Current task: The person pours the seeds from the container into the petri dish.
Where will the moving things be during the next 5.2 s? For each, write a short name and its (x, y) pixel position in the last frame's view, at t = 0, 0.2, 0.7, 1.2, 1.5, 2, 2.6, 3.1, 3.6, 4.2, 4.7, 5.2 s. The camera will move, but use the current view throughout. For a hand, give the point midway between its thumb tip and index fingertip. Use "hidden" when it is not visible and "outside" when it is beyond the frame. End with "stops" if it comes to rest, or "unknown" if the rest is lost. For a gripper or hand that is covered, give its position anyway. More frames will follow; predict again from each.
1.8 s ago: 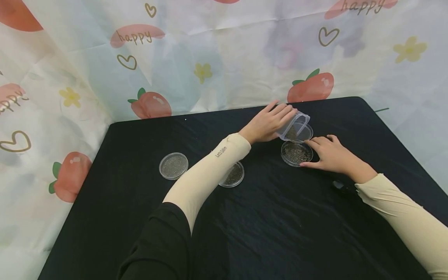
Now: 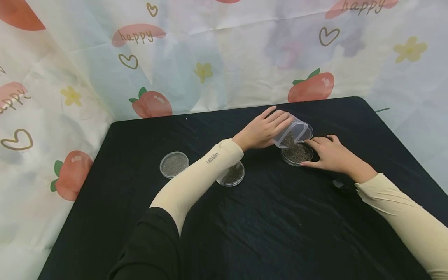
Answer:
clear square plastic seed container: (290, 130) (288, 131) (282, 128) (273, 118) (260, 120) (250, 123) (244, 126) stops
right hand: (310, 154) (310, 153) (310, 153) (310, 153) (310, 154) (310, 154) (310, 154) (310, 154) (310, 154) (318, 136) (311, 132) (306, 132)

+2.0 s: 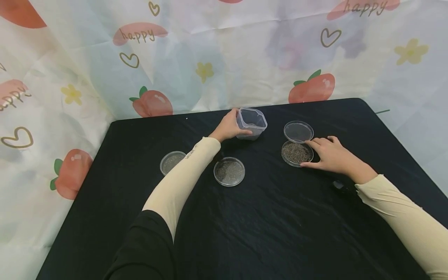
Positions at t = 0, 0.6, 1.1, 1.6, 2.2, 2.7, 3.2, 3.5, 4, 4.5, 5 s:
clear round petri dish lid: (299, 131) (299, 131) (299, 131) (299, 131) (299, 131) (298, 132) (299, 132) (305, 132) (317, 137) (316, 139) (307, 144)
left hand: (254, 123) (245, 127) (277, 127) (297, 148) (298, 151) stops
right hand: (311, 154) (310, 155) (310, 154) (311, 155) (319, 137) (312, 133) (307, 133) (314, 133) (328, 137) (324, 140) (311, 147)

